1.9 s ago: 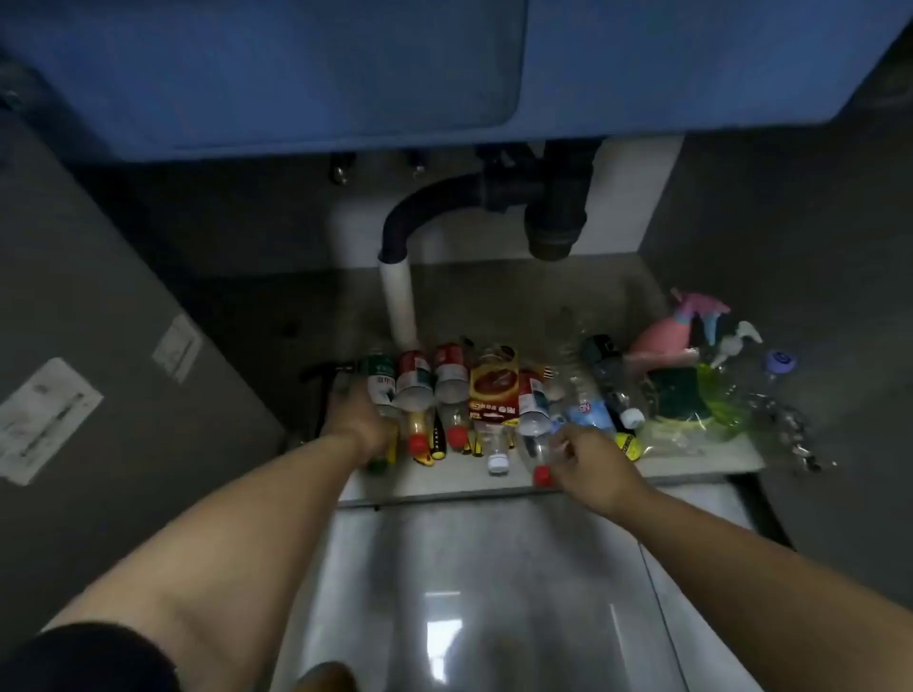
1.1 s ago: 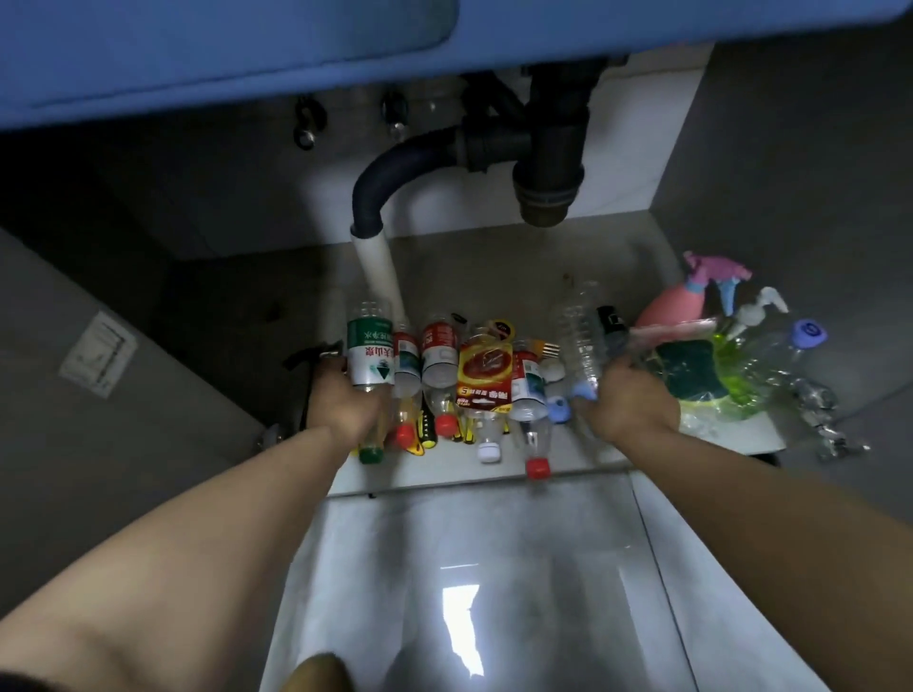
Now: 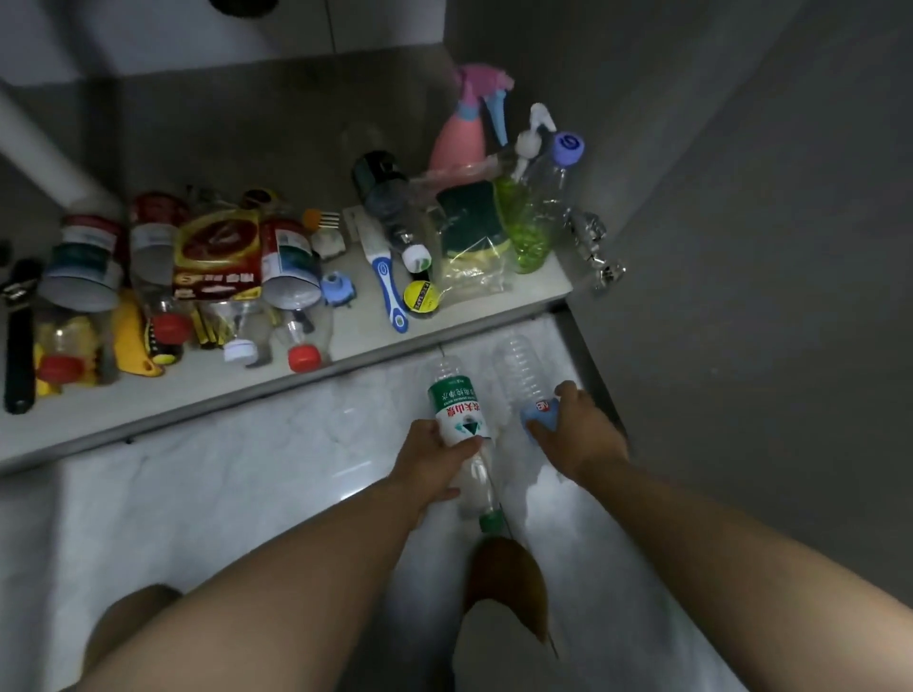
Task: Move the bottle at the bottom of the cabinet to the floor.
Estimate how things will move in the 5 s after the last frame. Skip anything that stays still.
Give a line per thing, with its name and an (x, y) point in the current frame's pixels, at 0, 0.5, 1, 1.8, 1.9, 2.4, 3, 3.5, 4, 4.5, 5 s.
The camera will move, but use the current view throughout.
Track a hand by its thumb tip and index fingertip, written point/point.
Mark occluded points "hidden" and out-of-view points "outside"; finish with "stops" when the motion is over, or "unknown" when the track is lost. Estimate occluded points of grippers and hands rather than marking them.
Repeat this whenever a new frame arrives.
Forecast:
green-capped bottle with green and white label: (465, 431) (500, 396) (545, 371) (541, 359) stops
clear bottle with blue label: (534, 399) (546, 386) (581, 384) stops
red-capped bottle with red label: (80, 282) (80, 282) (80, 282) (80, 282) (80, 282) (69, 247) (65, 253) (268, 301) (444, 458) (476, 406) (477, 394)
white-capped bottle with dark green label: (385, 193) (385, 193) (385, 193) (385, 193) (385, 193) (373, 183) (349, 158) (473, 321) (525, 412) (513, 379) (513, 375)
left hand: (483, 438)/(456, 426) (497, 435)/(481, 388) (505, 394)/(501, 369) (336, 380)/(364, 376) (275, 345)/(301, 347) (102, 282)/(68, 248) (89, 276)/(36, 243) (308, 341)/(247, 239) (466, 470)/(436, 445) (492, 435)/(477, 392) (492, 436)/(471, 387)
right hand: (528, 420)/(556, 402) (537, 452)/(537, 408) (538, 460)/(520, 404) (477, 405)/(466, 395) (450, 372)/(436, 360) (374, 235)/(399, 184) (373, 203)/(396, 172) (500, 370)/(536, 283) (535, 453)/(571, 399) (518, 444)/(523, 391) (512, 449)/(517, 386)

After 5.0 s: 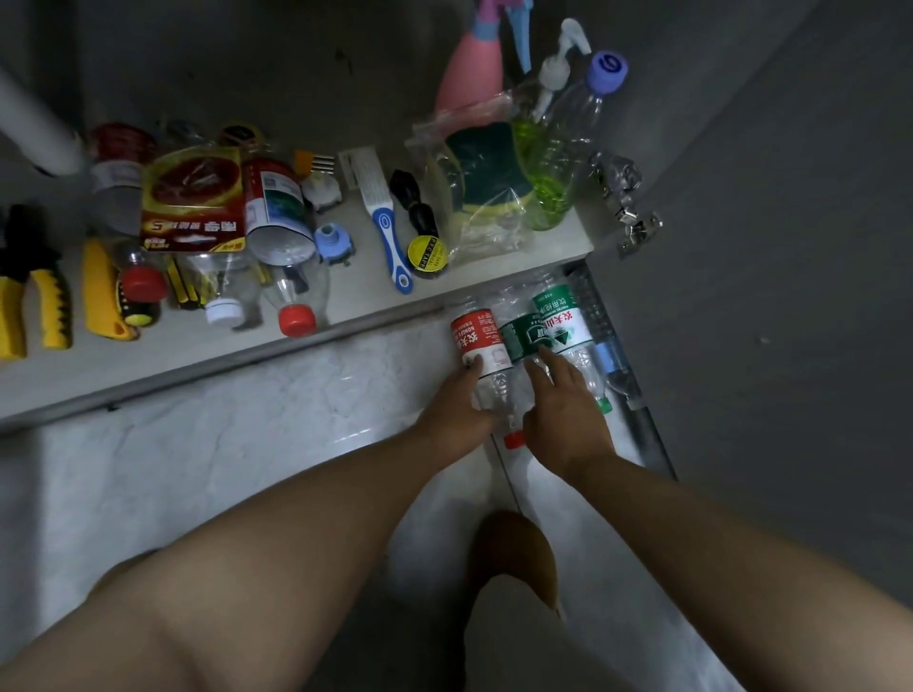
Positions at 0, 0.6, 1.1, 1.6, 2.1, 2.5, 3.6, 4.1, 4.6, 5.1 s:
red-capped bottle with red label: (488, 362) (453, 391) stops
white-capped bottle with dark green label: (529, 342) (512, 351) stops
red-capped bottle with red label: (126, 200) (126, 200) (122, 202) (135, 192) (86, 159) (370, 419) (396, 391) (380, 391) stops
red-capped bottle with red label: (281, 235) (281, 235) (275, 234) (278, 228) (320, 176) (453, 387) (428, 374) (409, 363) (385, 411) (385, 411)
red and yellow battery package: (193, 200) (193, 200) (193, 200) (193, 200) (193, 200) (193, 200) (193, 200) (193, 200) (191, 193) (102, 167)
white-capped bottle with white and red label: (218, 274) (218, 274) (218, 274) (218, 274) (218, 274) (218, 274) (218, 274) (218, 274) (218, 274) (206, 228)
left hand: (502, 408)/(480, 355) (329, 340)/(354, 323) (104, 217)/(86, 175) (141, 197)/(89, 155) (120, 190)/(49, 116) (385, 467)/(348, 378) (405, 434)/(386, 380) (364, 421)/(377, 403) (169, 200)/(136, 211) (70, 195)/(86, 191)
right hand: (523, 421)/(530, 355) (479, 350)/(457, 334) (266, 269)/(322, 231) (254, 253)/(326, 232) (308, 228)/(396, 170) (441, 442)/(476, 421) (398, 459)/(420, 390) (392, 420)/(386, 394) (281, 299)/(279, 274) (178, 247)/(253, 186)

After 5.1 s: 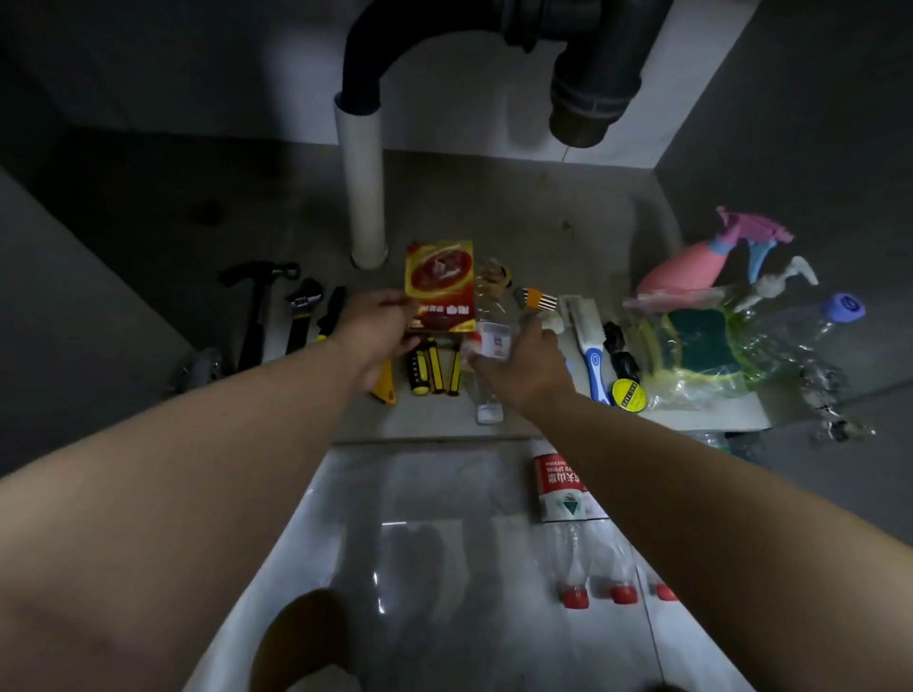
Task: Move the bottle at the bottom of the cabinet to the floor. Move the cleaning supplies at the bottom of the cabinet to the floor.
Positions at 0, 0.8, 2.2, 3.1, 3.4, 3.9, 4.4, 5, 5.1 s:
red and yellow battery package: (439, 287) (510, 325) (628, 466) (654, 488) (658, 488) stops
white-capped bottle with white and red label: (492, 342) (552, 524) (743, 506) (756, 529) stops
purple-capped bottle of green liquid: (792, 337) (792, 337) (792, 337) (792, 337) (792, 337) (788, 346) (821, 360) (662, 329) (628, 306)
pink spray bottle: (693, 264) (693, 264) (693, 264) (693, 264) (693, 264) (693, 264) (693, 264) (711, 259) (692, 269)
left hand: (415, 301)/(416, 297) (487, 349)/(485, 345) (612, 468)/(608, 465) (619, 434)/(621, 439) (633, 422)/(628, 427) (662, 416)/(672, 425) (695, 411)/(704, 398) (711, 367)/(661, 318) (674, 330)/(628, 291)
right hand: (470, 352)/(522, 317) (532, 557)/(579, 535) (739, 527)/(789, 508) (675, 533)/(679, 525) (691, 521)/(693, 508) (834, 309)/(862, 267) (879, 326)/(881, 312) (791, 242)/(768, 253) (785, 246)/(798, 222)

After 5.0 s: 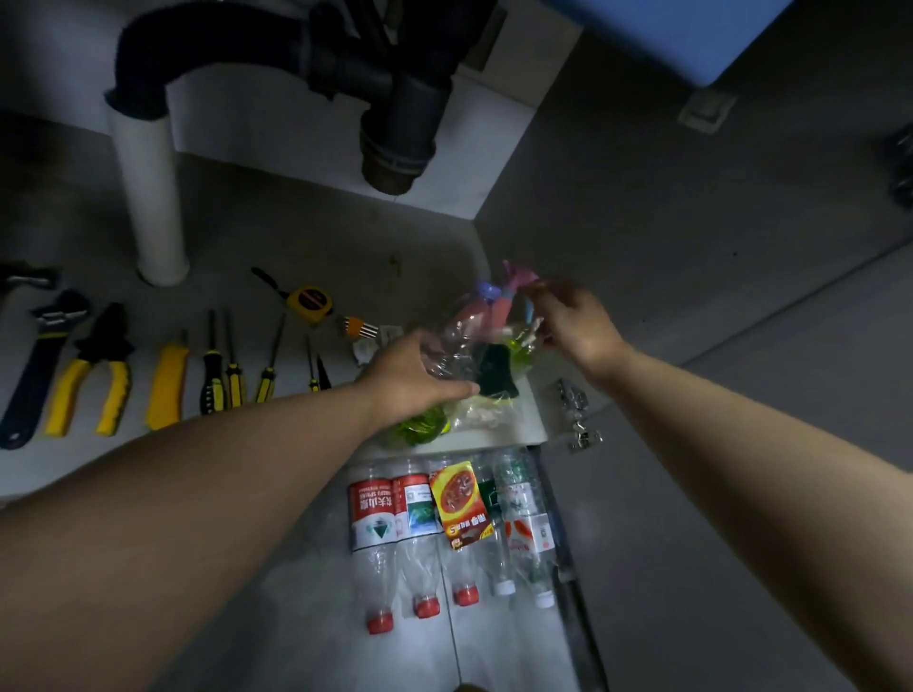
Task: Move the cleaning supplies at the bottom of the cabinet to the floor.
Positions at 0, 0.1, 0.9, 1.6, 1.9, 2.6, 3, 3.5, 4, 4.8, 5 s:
purple-capped bottle of green liquid: (451, 360) (426, 338) (467, 358) (536, 546) (521, 555) (543, 618) (538, 658) (522, 645) stops
pink spray bottle: (496, 302) (489, 309) (572, 315) (568, 649) (560, 632) (573, 638) stops
pump bottle of green soap: (522, 342) (522, 342) (522, 342) (522, 342) (522, 342) (522, 342) (522, 342) (522, 342) (522, 342) (555, 350) (541, 375)
left hand: (481, 392)/(448, 350) (457, 360)/(424, 325) (498, 376)/(470, 333) (574, 610)/(563, 526) (556, 617)/(548, 531) (555, 689)/(569, 564) (506, 648)/(519, 582) (493, 609)/(499, 563) (448, 451)/(454, 438) (451, 419)/(462, 398) (477, 438)/(478, 358)
right hand: (532, 295)/(519, 302) (538, 297)/(549, 279) (664, 294)/(649, 298) (641, 665)/(652, 675) (643, 668)/(642, 656) (605, 610)/(609, 593) (569, 670)/(560, 647) (560, 660)/(543, 630) (547, 444)/(547, 395) (592, 314)/(589, 302) (583, 318)/(589, 318)

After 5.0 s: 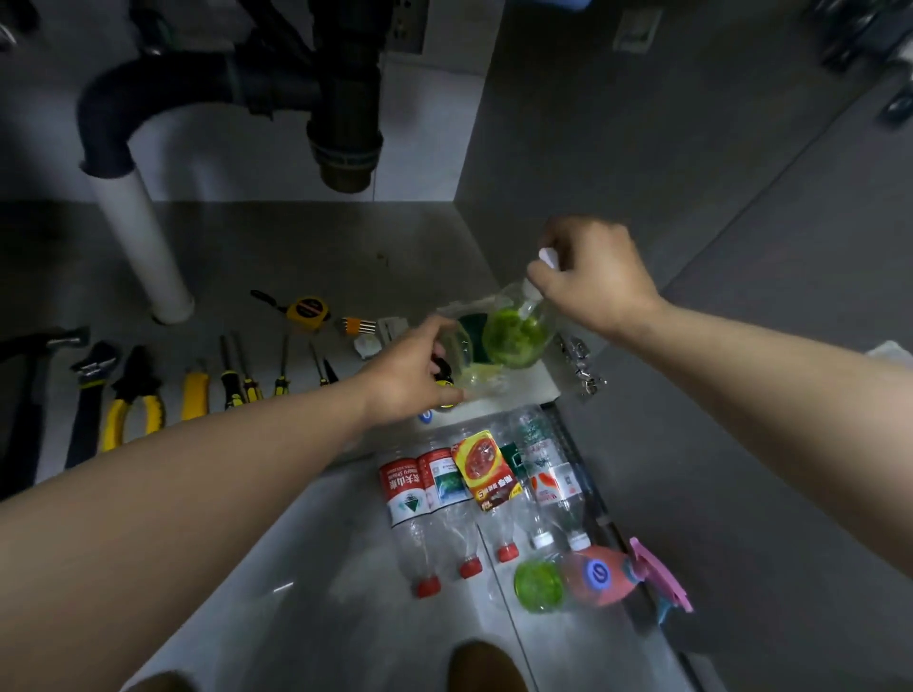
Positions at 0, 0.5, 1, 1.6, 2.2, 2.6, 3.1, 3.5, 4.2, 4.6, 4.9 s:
pump bottle of green soap: (519, 327) (367, 478) (349, 504) (359, 487) stops
zip bag of green sponges: (474, 342) (474, 342) (474, 342) (474, 342) (478, 344) (486, 345) (507, 341) (462, 410) (363, 534) (369, 623) (374, 599)
left hand: (470, 397)/(459, 324) (382, 523)/(380, 437) (371, 533)/(341, 485) (354, 505)/(338, 505) (380, 376)/(381, 375) (391, 377)/(399, 372) (561, 341)/(485, 339) (557, 368)/(418, 349) (392, 525)/(370, 490) (374, 623)/(361, 626) (378, 601)/(371, 601)
right hand: (539, 262)/(547, 261) (382, 395)/(393, 410) (434, 415)/(431, 427) (434, 419)/(434, 429) (484, 336)/(508, 350) (473, 359)/(492, 364) (511, 374)/(493, 348) (502, 409)/(439, 375) (477, 454)/(474, 415) (461, 531)/(450, 507) (451, 517)/(442, 490)

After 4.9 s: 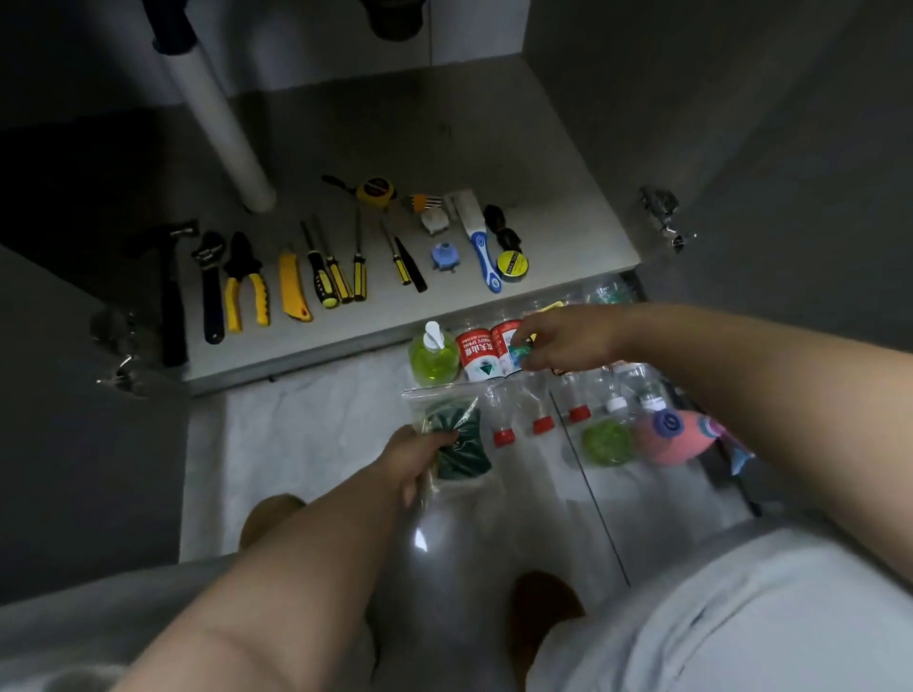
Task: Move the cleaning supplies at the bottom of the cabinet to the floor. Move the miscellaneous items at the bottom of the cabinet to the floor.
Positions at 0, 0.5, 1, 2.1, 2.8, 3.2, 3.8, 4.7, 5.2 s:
tape roll with yellow label: (512, 264) (512, 264) (512, 264) (473, 254) (364, 282) (300, 365) (296, 389) (306, 383) (306, 383)
small black plastic part: (501, 228) (501, 228) (501, 228) (501, 228) (511, 234) (358, 278) (356, 374) (368, 371) (368, 371)
left hand: (458, 441)/(453, 442) (454, 423)/(447, 429) (415, 387)/(401, 393) (445, 258)/(442, 252) (363, 281)/(363, 269) (297, 370)/(293, 365) (297, 395)/(283, 392) (368, 298)/(374, 304) (382, 256)/(394, 253)
right hand: (518, 363)/(510, 344) (519, 365)/(513, 348) (521, 356)/(521, 350) (459, 270)/(473, 228) (510, 262)/(513, 249) (362, 292)/(359, 276) (368, 387)/(361, 374) (477, 268)/(494, 256) (473, 260)/(494, 260)

